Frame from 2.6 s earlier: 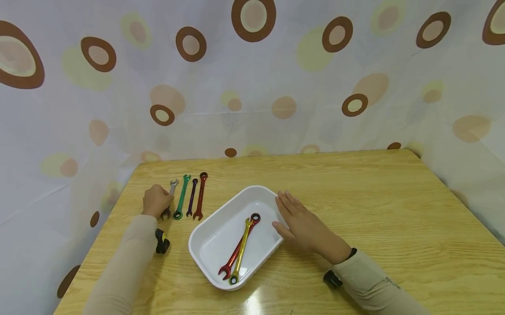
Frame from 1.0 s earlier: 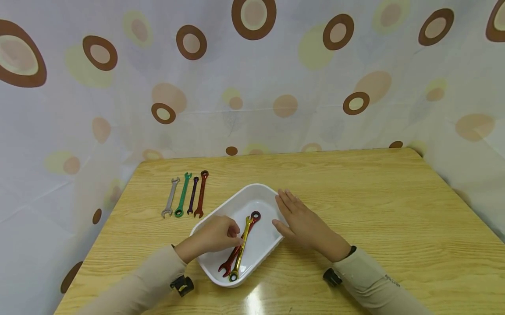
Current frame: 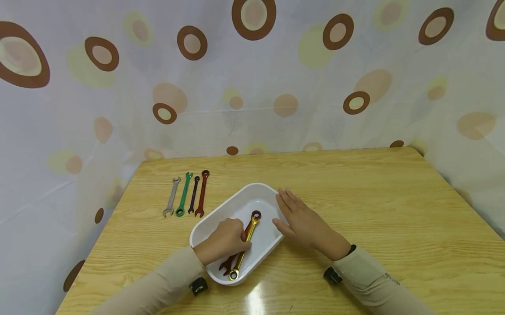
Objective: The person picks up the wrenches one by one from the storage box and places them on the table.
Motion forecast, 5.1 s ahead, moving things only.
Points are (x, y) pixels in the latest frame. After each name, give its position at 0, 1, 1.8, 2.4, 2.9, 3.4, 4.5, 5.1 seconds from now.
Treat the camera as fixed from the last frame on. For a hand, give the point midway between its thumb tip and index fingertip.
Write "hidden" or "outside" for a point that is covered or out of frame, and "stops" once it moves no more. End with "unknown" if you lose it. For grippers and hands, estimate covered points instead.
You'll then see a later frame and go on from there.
gold ratchet wrench: (245, 247) (244, 247) (241, 227) (203, 200) (169, 194) (158, 197) stops
left hand: (252, 241) (253, 241) (250, 222) (214, 195) (181, 190) (170, 192) (172, 197) (173, 197)

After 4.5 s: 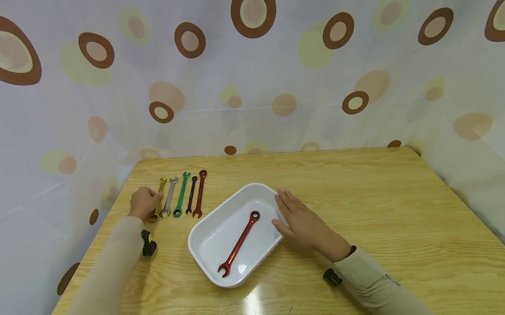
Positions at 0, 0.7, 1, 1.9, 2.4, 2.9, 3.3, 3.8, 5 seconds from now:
left hand: (169, 197) (170, 198) (170, 197) (170, 195) (173, 188) (225, 205) (247, 229) (248, 239) (252, 237)

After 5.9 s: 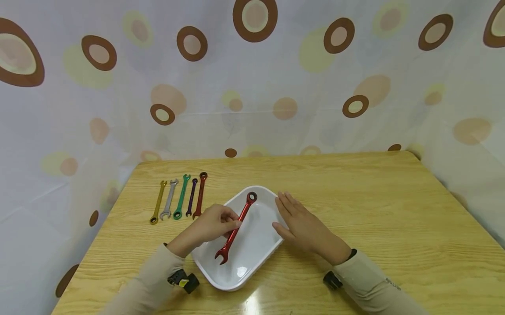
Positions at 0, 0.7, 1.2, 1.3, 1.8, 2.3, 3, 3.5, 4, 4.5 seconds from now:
red ratchet wrench: (237, 227) (181, 191) (151, 191) (148, 193) (146, 203) (148, 202) (148, 202) (147, 203) (148, 203) hidden
left hand: (246, 221) (191, 184) (164, 184) (161, 186) (157, 199) stops

